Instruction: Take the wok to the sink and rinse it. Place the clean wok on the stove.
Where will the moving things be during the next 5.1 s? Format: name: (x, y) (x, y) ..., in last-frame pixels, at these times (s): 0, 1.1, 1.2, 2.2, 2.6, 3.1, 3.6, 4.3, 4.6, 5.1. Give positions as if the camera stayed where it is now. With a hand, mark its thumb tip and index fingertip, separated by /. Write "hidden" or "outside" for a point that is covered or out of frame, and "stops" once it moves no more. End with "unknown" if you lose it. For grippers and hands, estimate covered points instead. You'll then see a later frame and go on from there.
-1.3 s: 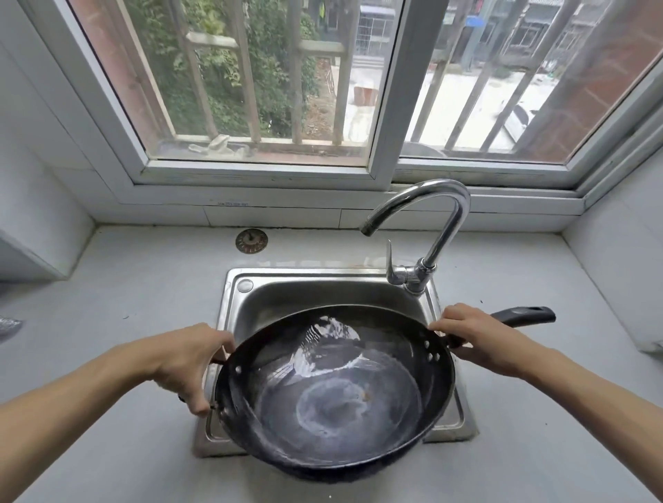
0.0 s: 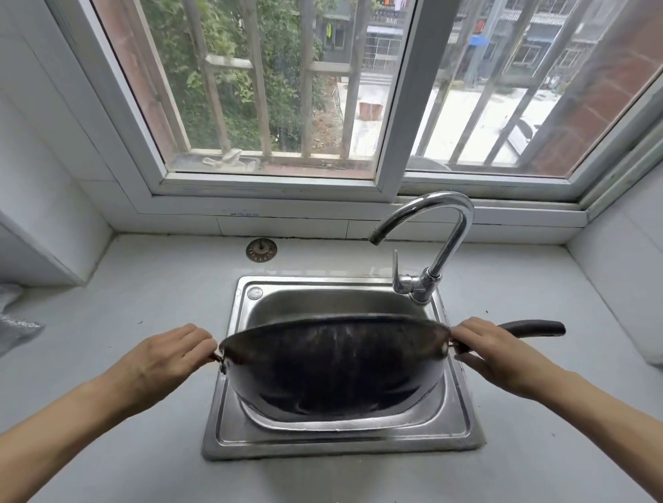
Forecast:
black wok with long handle: (336, 367) (338, 374) (336, 374) (335, 399) (391, 430) outside outside outside outside outside
left hand: (212, 351)/(208, 352) (208, 356)/(198, 360) (205, 353)/(199, 359) (198, 370)/(184, 372) (242, 365)/(236, 367) (427, 453)/(434, 449) outside outside outside outside
right hand: (459, 357)/(445, 339) (461, 364)/(447, 343) (462, 363)/(447, 341) (487, 393)/(478, 372) (576, 466)/(565, 436) outside unknown

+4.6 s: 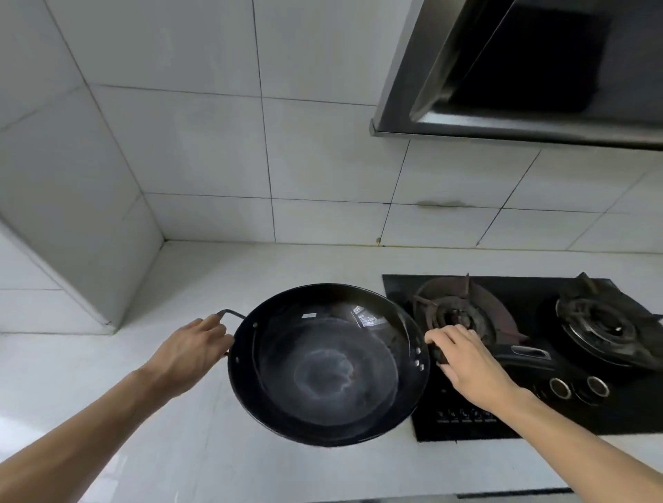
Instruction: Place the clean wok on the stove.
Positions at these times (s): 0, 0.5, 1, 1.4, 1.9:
black wok with long handle: (328, 364) (334, 337) (334, 342) (336, 341) (339, 332)
left hand: (213, 359)/(219, 355) (229, 327)/(237, 321) (233, 329)/(240, 324) (263, 338)/(270, 341) (320, 414)/(315, 400)
right hand: (438, 371)/(425, 344) (436, 356)/(421, 332) (434, 374)/(423, 351) (430, 377)/(430, 356) (410, 413)/(419, 401)

